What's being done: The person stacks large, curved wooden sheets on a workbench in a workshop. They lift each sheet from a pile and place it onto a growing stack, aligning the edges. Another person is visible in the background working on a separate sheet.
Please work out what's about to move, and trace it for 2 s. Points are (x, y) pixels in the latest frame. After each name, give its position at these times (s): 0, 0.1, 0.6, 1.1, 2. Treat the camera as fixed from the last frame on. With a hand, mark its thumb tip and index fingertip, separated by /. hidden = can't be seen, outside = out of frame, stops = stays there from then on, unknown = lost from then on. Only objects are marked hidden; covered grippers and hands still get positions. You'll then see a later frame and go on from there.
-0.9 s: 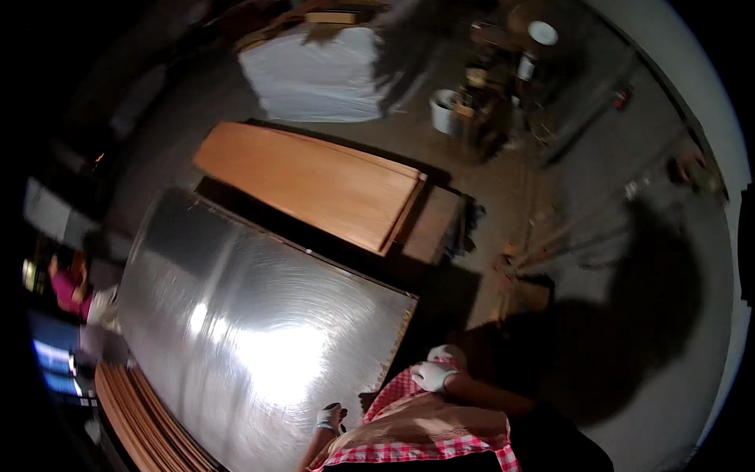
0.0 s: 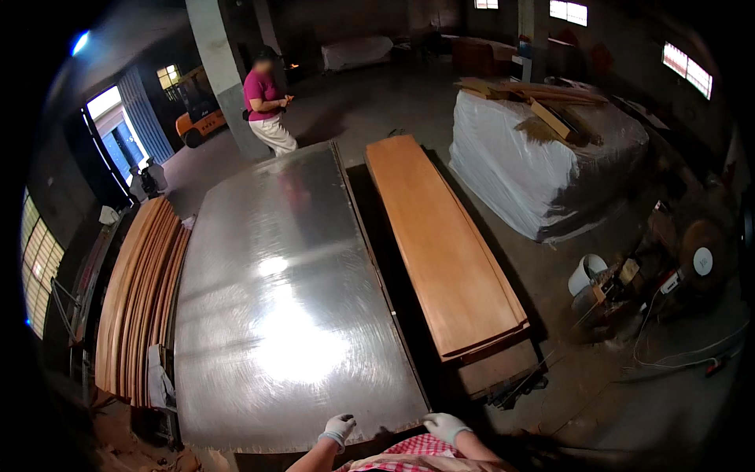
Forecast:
thin orange-brown wood veneer sheet: (434, 242) (434, 242) (434, 242) (455, 274) (446, 248)
left hand: (355, 420)/(354, 418) (359, 415)/(357, 411) (429, 375)/(422, 373) (431, 350)/(421, 359) (460, 319)/(453, 325)
right hand: (426, 423)/(426, 419) (414, 423)/(412, 418) (492, 366)/(493, 366) (511, 322)/(522, 318) (502, 310)/(505, 310)

